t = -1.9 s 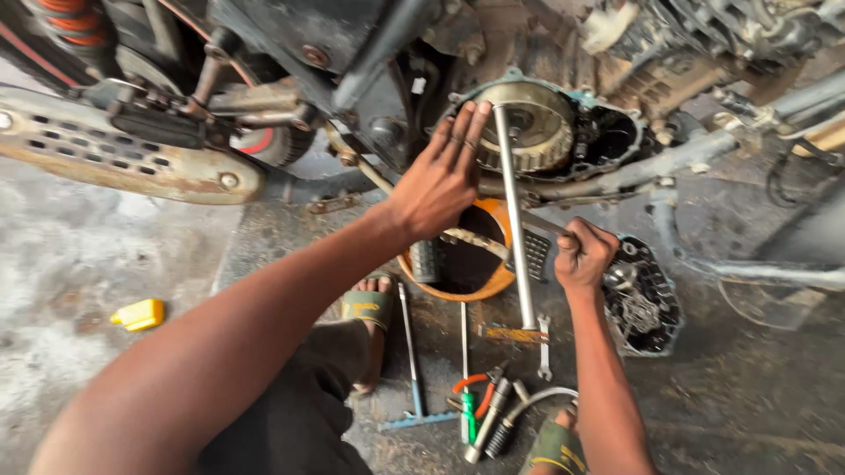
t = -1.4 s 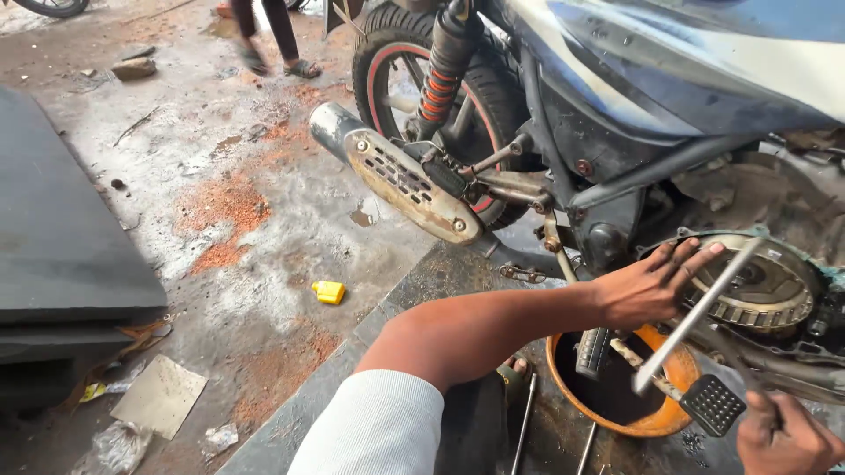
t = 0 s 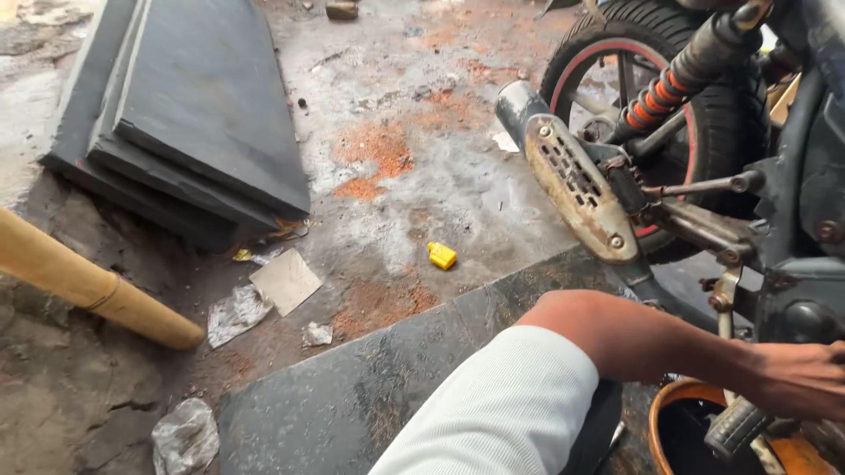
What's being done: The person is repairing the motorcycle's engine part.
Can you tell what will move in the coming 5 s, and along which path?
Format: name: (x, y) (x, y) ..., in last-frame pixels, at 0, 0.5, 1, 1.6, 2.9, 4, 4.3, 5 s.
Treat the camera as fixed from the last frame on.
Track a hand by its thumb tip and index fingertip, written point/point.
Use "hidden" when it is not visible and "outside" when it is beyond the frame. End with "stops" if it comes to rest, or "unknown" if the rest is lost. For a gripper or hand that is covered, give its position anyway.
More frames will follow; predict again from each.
left hand: (832, 423)/outside (822, 433)/outside (788, 386)/(793, 383) (714, 326)/(694, 322) (727, 337)/(710, 333) (732, 344)/(716, 337) (737, 346)/(723, 338) (729, 344)/(720, 336)

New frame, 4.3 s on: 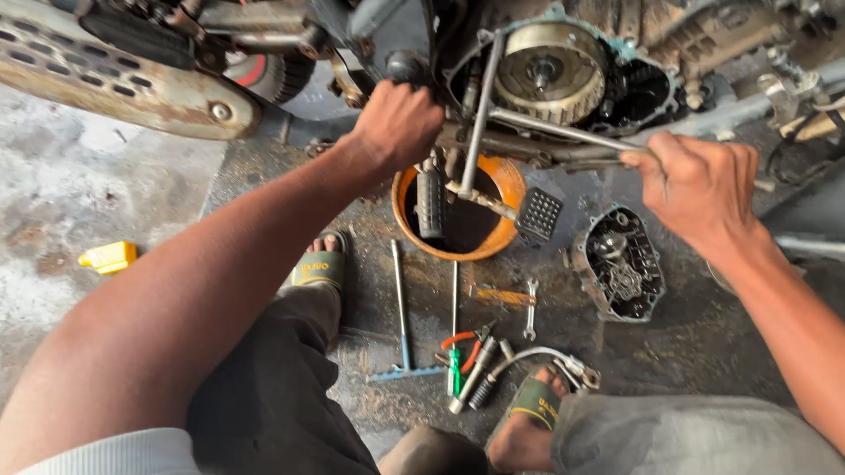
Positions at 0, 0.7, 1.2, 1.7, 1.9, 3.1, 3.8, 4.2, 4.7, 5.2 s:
large silver T-handle socket wrench: (570, 133) (574, 152) (586, 134) (591, 153) (593, 149) (598, 154) (607, 138) (615, 162) (623, 151) (637, 135)
right hand: (623, 162)/(665, 178) (632, 158)/(682, 176) (636, 156)/(675, 173) (657, 156)/(686, 173) (652, 156)/(686, 175) (664, 158)/(694, 181) (658, 161)/(699, 184) (673, 167)/(726, 190) (666, 165)/(718, 181) (672, 165)/(716, 178)

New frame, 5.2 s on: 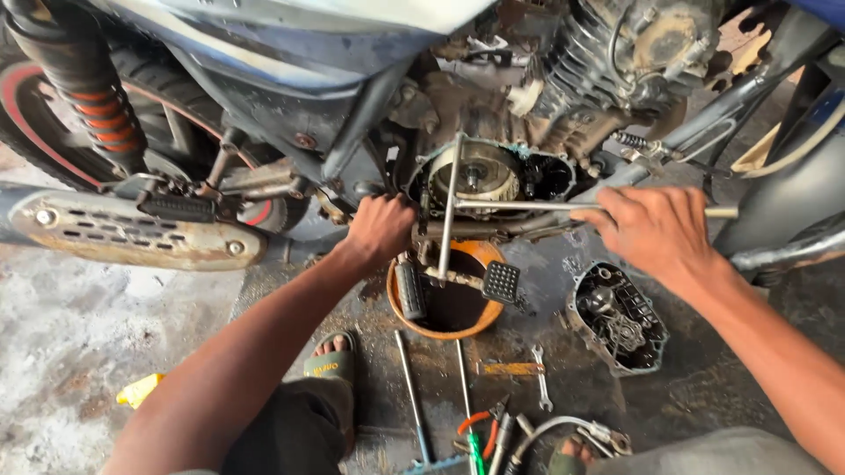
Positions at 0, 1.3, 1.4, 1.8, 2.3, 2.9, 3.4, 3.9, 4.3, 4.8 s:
large silver T-handle socket wrench: (544, 206) (531, 230) (542, 217) (534, 216) (531, 217) (538, 217) (520, 238) (581, 199) (578, 179) (577, 199)
right hand: (575, 223)/(612, 227) (570, 234)/(612, 241) (576, 229)/(615, 239) (571, 234)/(606, 248) (570, 236)/(607, 252) (572, 236)/(598, 243) (560, 245)/(597, 250) (634, 196)/(676, 187) (634, 183)/(669, 173) (629, 182)/(666, 179)

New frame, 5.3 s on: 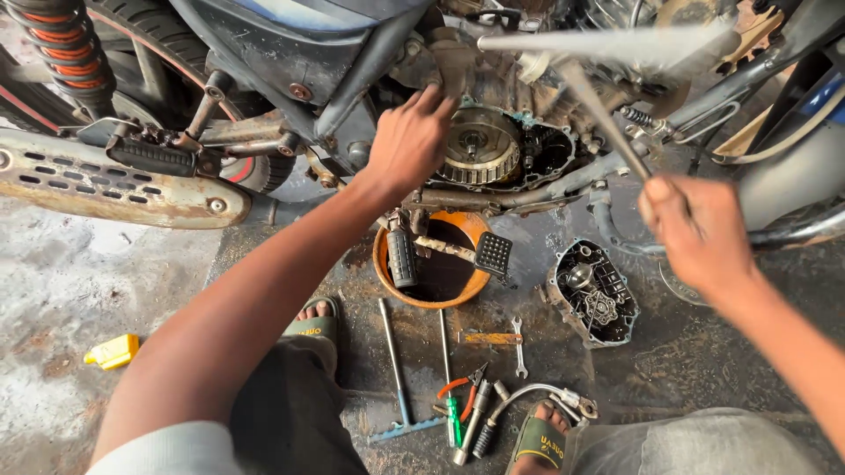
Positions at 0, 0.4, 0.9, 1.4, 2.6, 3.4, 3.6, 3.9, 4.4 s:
large silver T-handle socket wrench: (607, 123) (609, 186) (637, 166) (621, 178) (625, 184) (623, 171) (622, 175) (617, 179) (603, 168)
left hand: (442, 130)/(451, 106) (469, 117)/(480, 102) (463, 115)/(470, 103) (423, 126)/(435, 124) (477, 117)/(471, 105) (420, 143)/(424, 123) (419, 159)/(425, 132) (417, 153)/(425, 146) (417, 165)/(441, 135)
right hand: (650, 185)/(652, 226) (661, 256)/(656, 298) (674, 245)/(660, 285) (663, 250)/(651, 288) (679, 244)/(667, 282) (673, 235)/(666, 274) (672, 237)/(664, 276) (667, 236)/(658, 274) (649, 227)/(644, 266)

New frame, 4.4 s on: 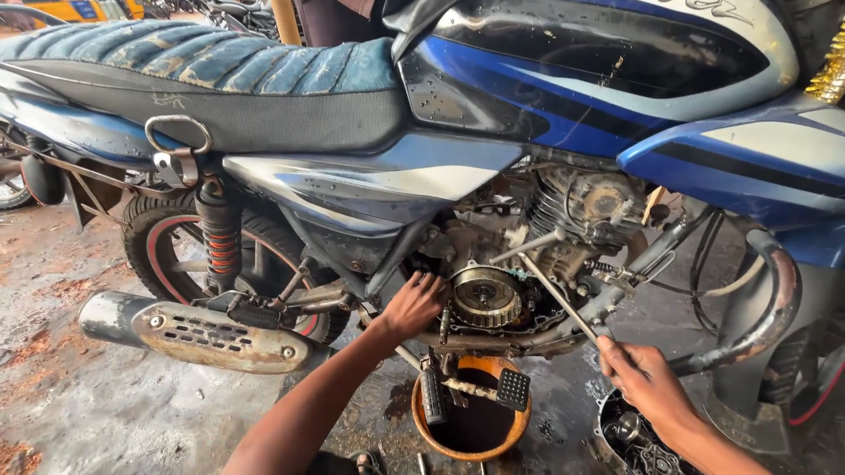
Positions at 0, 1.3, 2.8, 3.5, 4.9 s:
large silver T-handle socket wrench: (560, 298) (551, 302) (580, 291) (541, 386) (550, 393)
left hand: (427, 306)/(444, 283) (419, 299)/(438, 275) (417, 295)/(442, 268) (422, 287)/(459, 263) (423, 276)/(465, 244)
right hand: (604, 342)/(613, 378) (596, 351)/(601, 386) (615, 351)/(616, 383) (584, 406)/(591, 411) (594, 416)/(605, 422)

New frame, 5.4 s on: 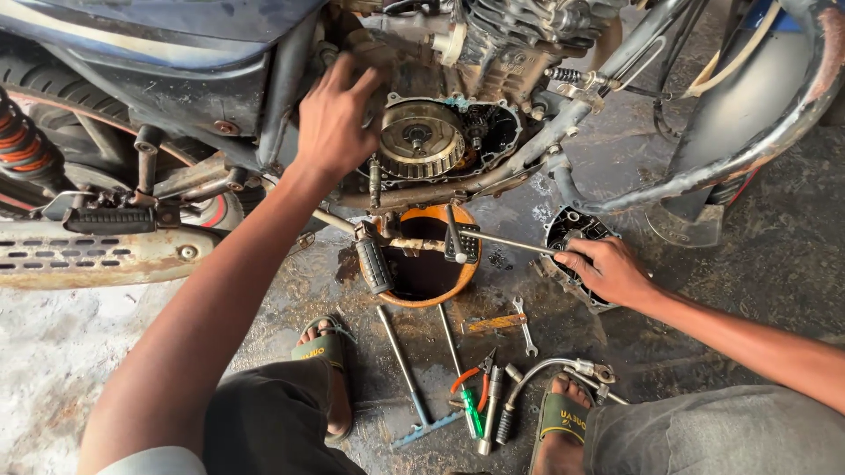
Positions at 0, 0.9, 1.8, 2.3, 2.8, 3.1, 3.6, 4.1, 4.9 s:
large silver T-handle socket wrench: (510, 244) (507, 248) (517, 250) (522, 247) (548, 287) (572, 288) (542, 288) (499, 253) (506, 210)
left hand: (386, 119)/(385, 76) (442, 99)/(441, 28) (437, 107)/(427, 34) (410, 79)/(395, 77) (639, 267)/(665, 157) (617, 291)/(649, 184) (542, 238)/(575, 199) (421, 224)/(422, 222) (455, 268)/(452, 220)
right hand: (558, 257)/(570, 260) (553, 261)/(560, 263) (565, 267)/(579, 274) (576, 272)/(588, 284) (585, 298)/(596, 297) (584, 300)/(588, 297) (595, 296)/(606, 294) (546, 262)/(558, 262) (498, 242)/(486, 255)

